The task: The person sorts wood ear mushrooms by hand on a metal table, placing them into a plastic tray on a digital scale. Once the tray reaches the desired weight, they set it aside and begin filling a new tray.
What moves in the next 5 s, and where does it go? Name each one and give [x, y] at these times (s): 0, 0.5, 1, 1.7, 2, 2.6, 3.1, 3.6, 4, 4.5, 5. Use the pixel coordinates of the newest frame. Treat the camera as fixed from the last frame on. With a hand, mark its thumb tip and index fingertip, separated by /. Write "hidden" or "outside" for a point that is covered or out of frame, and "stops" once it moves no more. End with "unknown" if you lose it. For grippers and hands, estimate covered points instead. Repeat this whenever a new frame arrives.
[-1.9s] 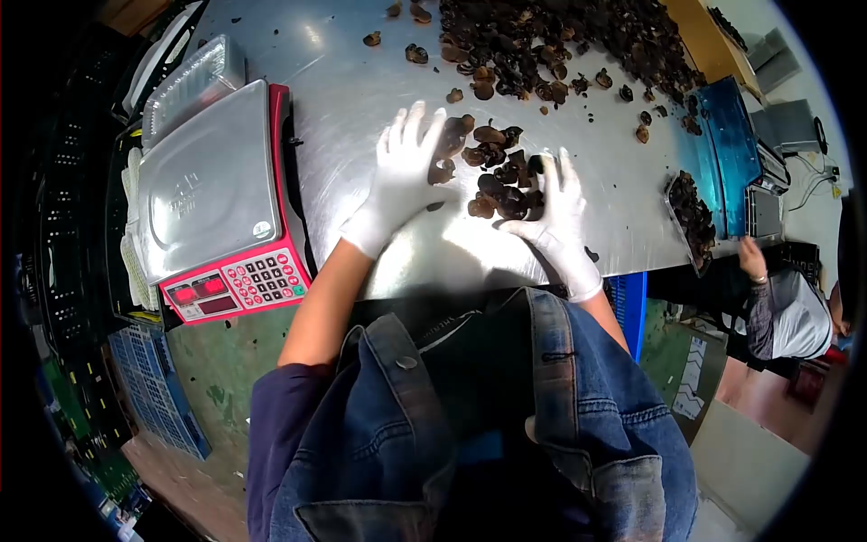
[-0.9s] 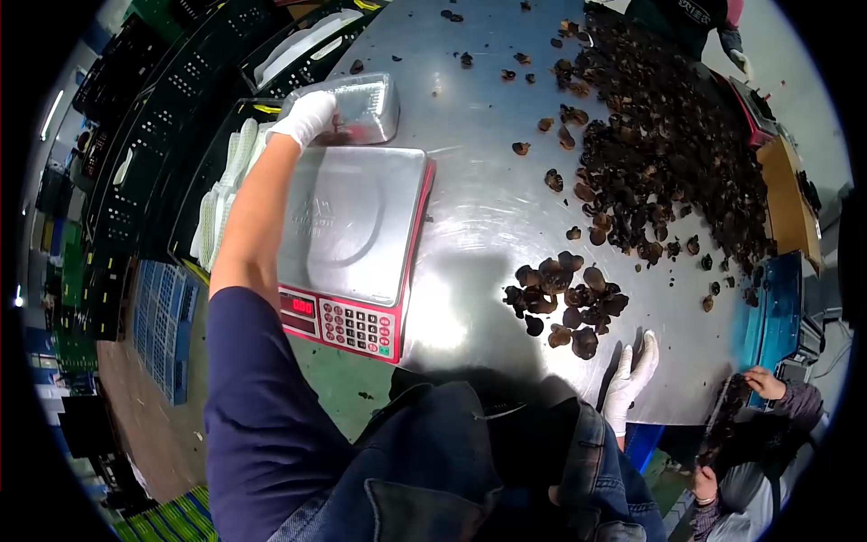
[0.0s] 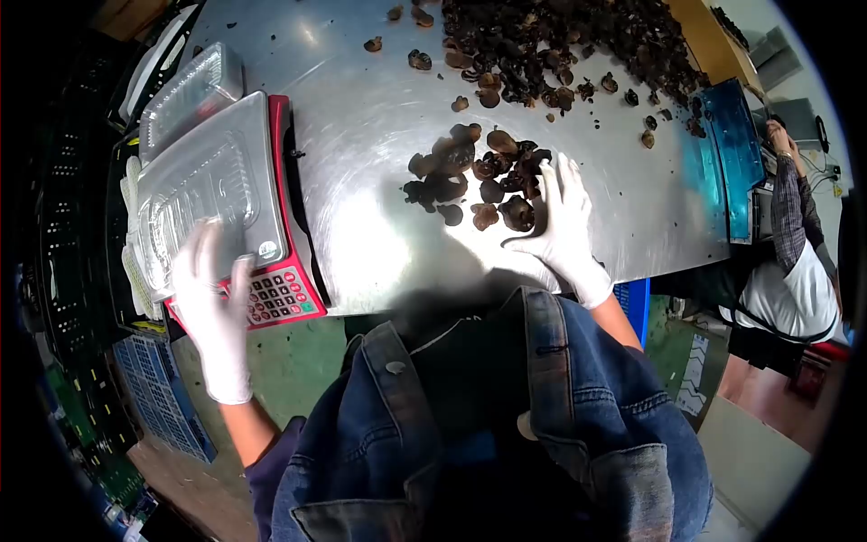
handful of brown wood ear mushrooms: [481, 176] [485, 186] [498, 168] [183, 196] [188, 207] stops
handful of dark wood ear mushrooms: hidden hidden hidden hidden hidden hidden [511, 61] [539, 157] [539, 162] [526, 160] [513, 167]
left hand: [238, 260]/[220, 222] [466, 219]/[485, 139] [482, 162]/[489, 152] [170, 209]/[162, 202] [163, 217]/[159, 196] [441, 172]/[438, 131] [471, 84]/[460, 54] [439, 57]/[437, 45] [489, 35]/[484, 11] [472, 171]/[485, 141] [469, 180]/[470, 151]
right hand: [505, 244]/[546, 162] [491, 238]/[493, 158] [496, 180]/[496, 147] [179, 218]/[166, 192] [189, 203]/[164, 155] [581, 238]/[605, 208] [487, 65]/[503, 28] [545, 140]/[551, 106] [504, 42]/[506, 18] [531, 203]/[543, 159] [502, 186]/[513, 152]

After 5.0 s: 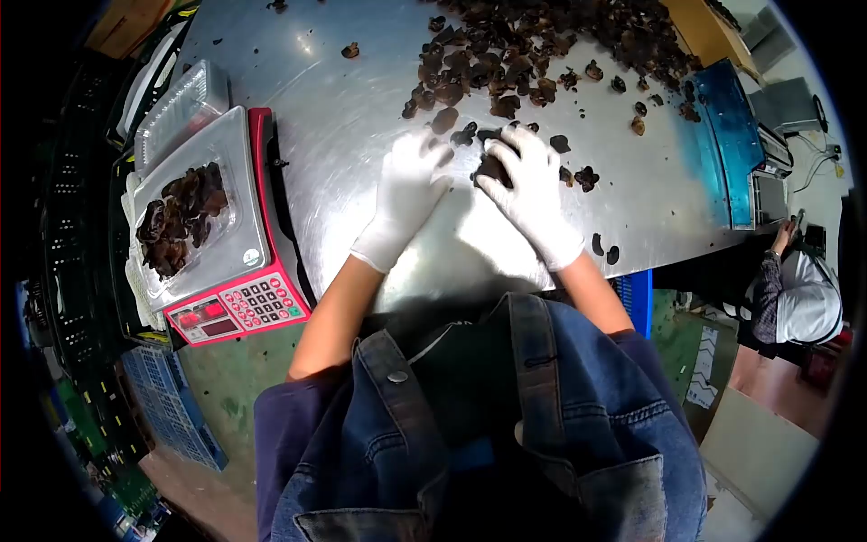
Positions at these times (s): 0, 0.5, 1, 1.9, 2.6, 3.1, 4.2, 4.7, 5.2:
handful of dark wood ear mushrooms: [496, 163] [525, 190] [531, 201] [529, 251] hidden hidden hidden hidden hidden
curly black wood ear mushroom: [587, 178] [587, 178] [587, 178] [587, 178] [587, 178] [587, 178] [587, 178] [587, 178] [553, 173]
left hand: [447, 178]/[446, 148] [441, 142]/[438, 124] [418, 197]/[419, 176] [494, 260]/[506, 225] [379, 250]/[380, 230] [436, 267]/[397, 211] [523, 148]/[528, 121] [588, 274]/[598, 256] [489, 182]/[489, 166]
right hand: [483, 182]/[491, 147] [524, 204]/[536, 177] [506, 230]/[522, 192] [518, 261]/[526, 244] [490, 211]/[491, 184] [454, 219]/[446, 192] [609, 232]/[611, 228] [610, 201]/[628, 169] [556, 178]/[556, 171]

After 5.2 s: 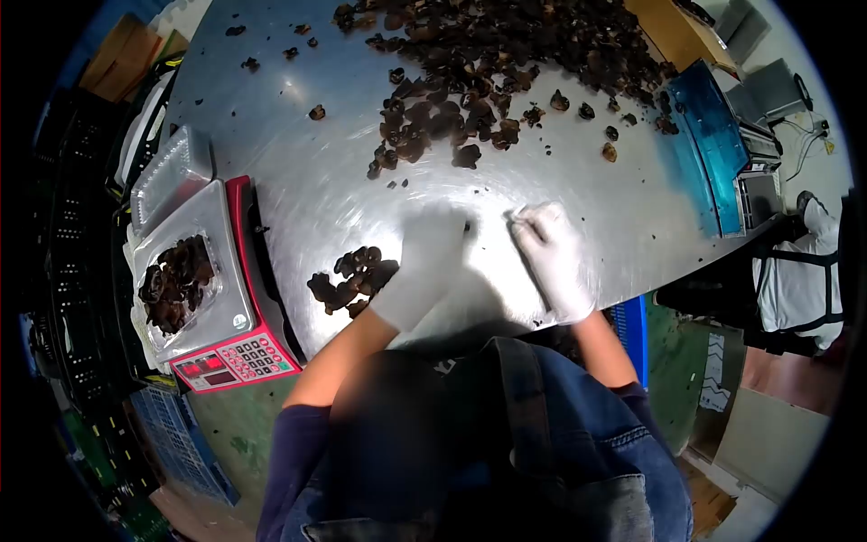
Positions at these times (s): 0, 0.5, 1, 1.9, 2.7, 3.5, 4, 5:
curly black wood ear mushroom: [516, 220] [484, 271] [484, 271] [484, 271] hidden hidden hidden hidden
left hand: [454, 235]/[453, 220] [410, 266]/[411, 233] [386, 161]/[372, 146] [368, 170]/[359, 155] [501, 255]/[487, 230] [438, 274]/[433, 267] [430, 164]/[421, 136] [394, 191]/[389, 191]
right hand: [517, 227]/[516, 220] [525, 125]/[521, 110] [576, 258]/[580, 244] [442, 205]/[439, 192] [428, 186]/[414, 171] [448, 209]/[450, 170] [611, 244]/[630, 222] [468, 206]/[462, 193]

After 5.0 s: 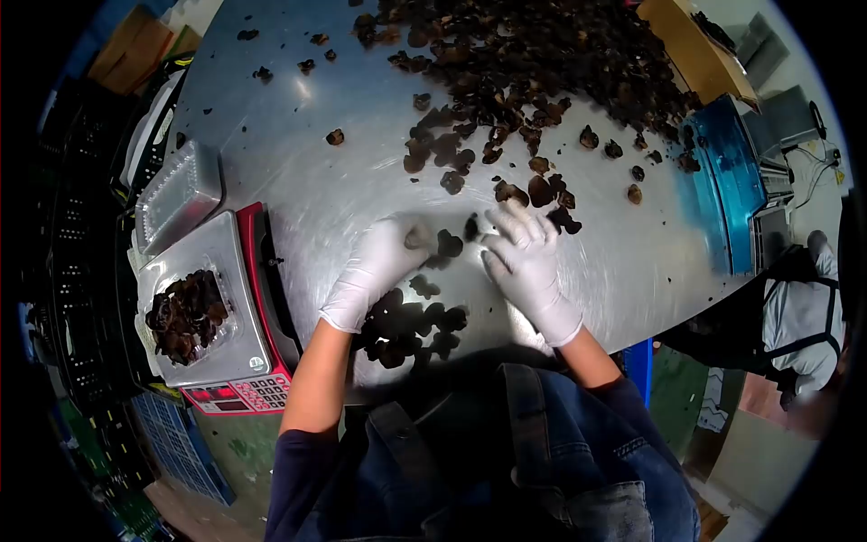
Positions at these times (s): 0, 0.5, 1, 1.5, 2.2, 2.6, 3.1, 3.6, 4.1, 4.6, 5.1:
left hand: [420, 235]/[413, 233] [431, 209]/[423, 202] [399, 248]/[400, 227] [395, 241]/[398, 223] [481, 280]/[493, 266] [468, 164]/[455, 150] [378, 211]/[370, 202] [396, 142]/[399, 131] [345, 138]/[338, 121] [411, 145]/[426, 123] [365, 198]/[382, 183]
right hand: [494, 251]/[489, 239] [487, 261]/[499, 230] [535, 226]/[536, 206] [476, 250]/[491, 207] [545, 197]/[557, 167] [505, 233]/[512, 228] [462, 211]/[460, 199] [447, 164]/[453, 145] [445, 144]/[447, 136] [468, 148]/[462, 119] [453, 173]/[454, 146]

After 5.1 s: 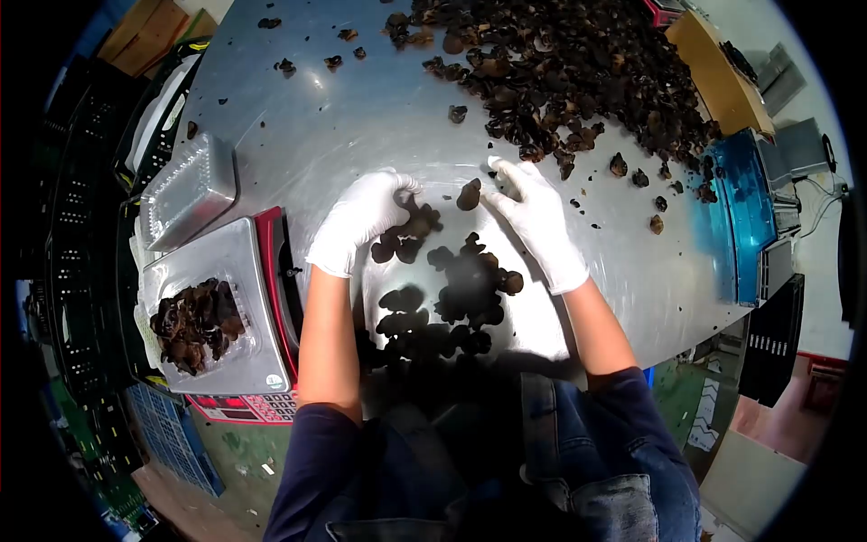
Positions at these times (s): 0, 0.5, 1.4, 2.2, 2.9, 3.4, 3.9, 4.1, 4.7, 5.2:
left hand: [396, 213]/[413, 198] [433, 242]/[427, 232] [508, 296]/[503, 276] [457, 158]/[448, 154] [472, 156]/[472, 140] [504, 118]/[501, 102] [469, 78]/[473, 80] [473, 89]/[477, 91] [546, 157]/[541, 152] [482, 114]/[475, 117]
right hand: [491, 196]/[493, 168] [442, 198]/[434, 166] [556, 294]/[570, 256] [583, 217]/[586, 200] [539, 176]/[543, 156] [536, 208]/[533, 199] [515, 134]/[522, 128] [549, 142]/[551, 136] [613, 224]/[610, 215] [519, 121]/[509, 110]

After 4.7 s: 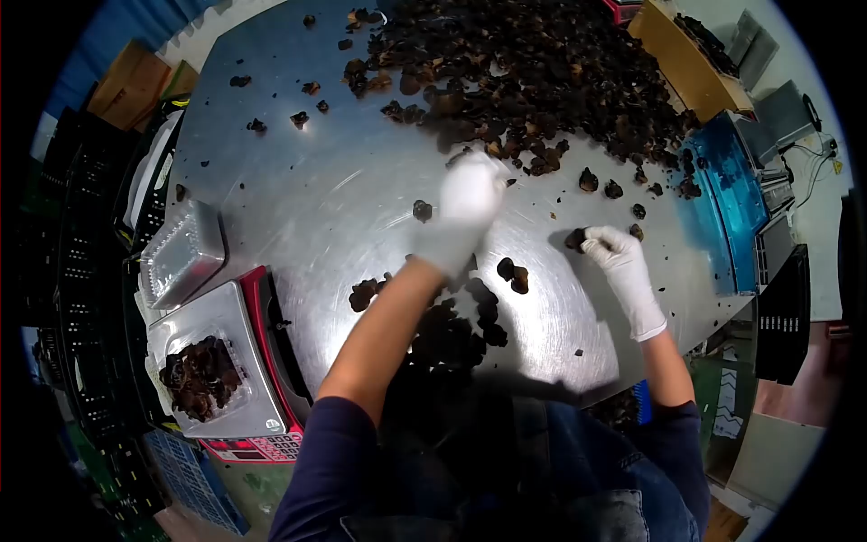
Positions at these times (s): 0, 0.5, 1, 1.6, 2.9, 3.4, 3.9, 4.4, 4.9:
left hand: [506, 188]/[500, 183] [440, 154]/[434, 157] [404, 163]/[396, 161] [414, 180]/[409, 168] [400, 184]/[393, 168] [404, 171]/[405, 172] [566, 385]/[573, 368] [480, 193]/[489, 169] [488, 141]/[483, 117]
right hand: [582, 244]/[579, 236] [479, 154]/[467, 145] [451, 205]/[442, 171] [661, 341]/[686, 338] [557, 223]/[568, 197] [641, 273]/[647, 257] [625, 258]/[625, 238] [508, 267]/[518, 225] [523, 242]/[524, 226]

